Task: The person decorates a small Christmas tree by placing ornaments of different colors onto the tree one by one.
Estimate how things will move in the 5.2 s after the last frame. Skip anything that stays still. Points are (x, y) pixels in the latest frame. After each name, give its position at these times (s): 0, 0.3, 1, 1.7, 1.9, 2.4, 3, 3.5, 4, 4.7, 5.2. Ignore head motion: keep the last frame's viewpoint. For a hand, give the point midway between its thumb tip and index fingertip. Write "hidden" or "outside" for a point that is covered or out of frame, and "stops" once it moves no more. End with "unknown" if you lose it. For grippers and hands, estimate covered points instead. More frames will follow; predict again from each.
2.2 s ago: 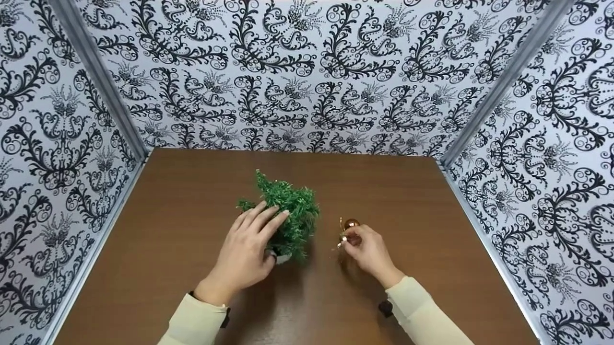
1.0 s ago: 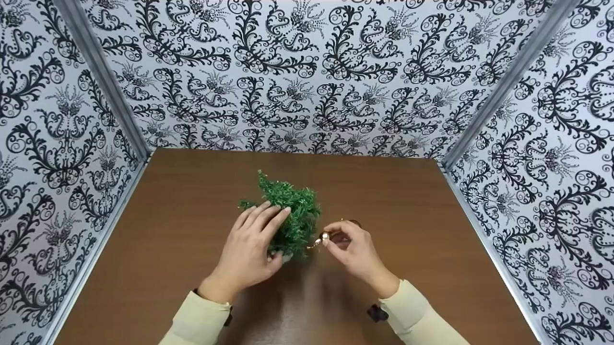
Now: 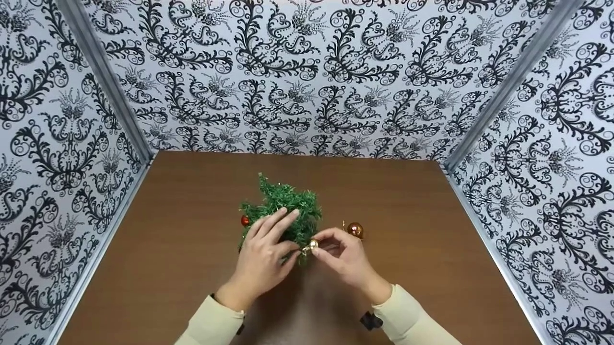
small shiny gold ornament: (314, 244) (315, 244) (312, 253) (301, 265) (303, 263) (302, 258) stops
left hand: (300, 253) (304, 260) (292, 249) (297, 245) (295, 246) (291, 238) (290, 236) (288, 241) (289, 243) (297, 230) (297, 231)
right hand: (316, 249) (316, 249) (312, 255) (302, 252) (305, 248) (306, 239) (304, 237) (302, 243) (304, 242) (315, 234) (353, 232)

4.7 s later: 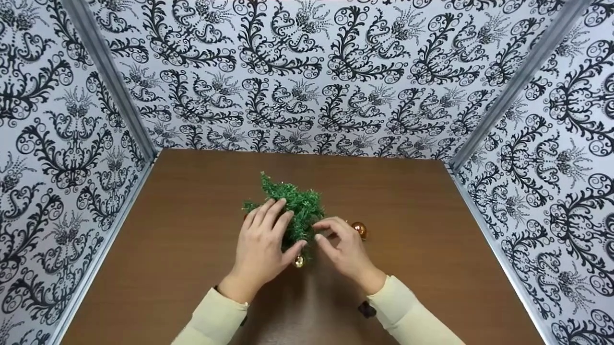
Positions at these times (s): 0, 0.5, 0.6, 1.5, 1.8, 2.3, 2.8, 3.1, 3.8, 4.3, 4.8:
left hand: (300, 229) (299, 231) (299, 231) (300, 229) (297, 229) (297, 230) (294, 232) (292, 232) (286, 229) (283, 228) (280, 229)
right hand: (318, 234) (356, 232) stops

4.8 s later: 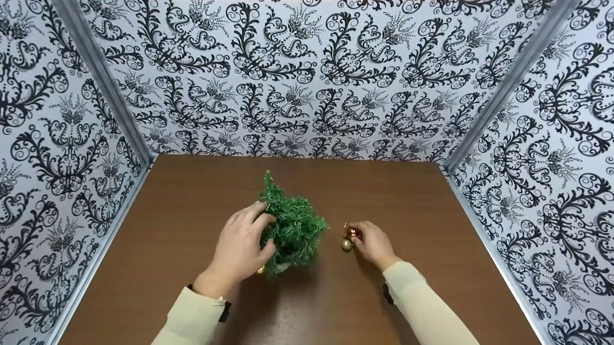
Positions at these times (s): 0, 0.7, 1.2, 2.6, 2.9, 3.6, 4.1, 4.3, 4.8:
large copper ball ornament: (352, 232) (352, 233) (353, 233) (352, 232) (352, 232) (356, 229) (356, 226) (352, 228) (339, 237)
right hand: (353, 235) (353, 234) (353, 234) (353, 234) (353, 234) (356, 230) (356, 229) (353, 231) (341, 240)

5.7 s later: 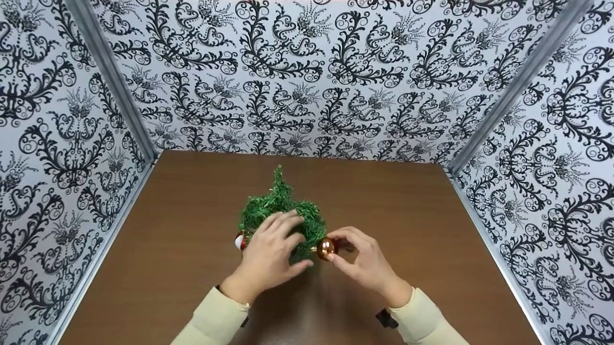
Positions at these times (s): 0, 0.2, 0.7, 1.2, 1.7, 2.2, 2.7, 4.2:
large copper ball ornament: (326, 248) (325, 249) (325, 251) (325, 253) (320, 270) (307, 278) (310, 273) (312, 259)
left hand: (307, 254) (310, 258) (311, 256) (305, 255) (303, 255) (304, 254) (302, 257) (301, 244)
right hand: (330, 250) (329, 251) (329, 253) (330, 256) (323, 268) (312, 263) (314, 263) (318, 249)

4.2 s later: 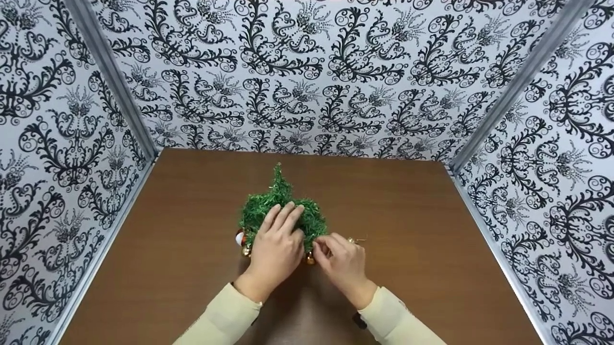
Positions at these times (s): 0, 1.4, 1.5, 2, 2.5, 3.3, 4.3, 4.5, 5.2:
large copper ball ornament: (311, 257) (271, 272) stops
left hand: (300, 241) (309, 237) (310, 237) (309, 237) (308, 237) (303, 238) (287, 237) (283, 235) (280, 234)
right hand: (318, 247) (362, 231) (360, 235) (350, 246) stops

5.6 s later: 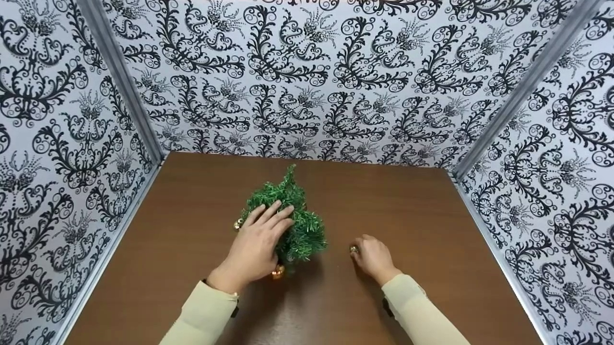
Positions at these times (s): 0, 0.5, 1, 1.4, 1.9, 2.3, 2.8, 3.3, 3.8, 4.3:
small pale gold ball ornament: (354, 250) (354, 250) (353, 250) (349, 245) (337, 240) (325, 242) (317, 244) (317, 244) (318, 254) hidden
left hand: (282, 236) (282, 237) (282, 237) (283, 237) (291, 239) (301, 241) (309, 254) (311, 256) (304, 253) (307, 252)
right hand: (354, 254) (354, 254) (353, 254) (349, 247) (336, 244) (325, 246) (319, 246) (320, 246) (320, 256) (311, 258)

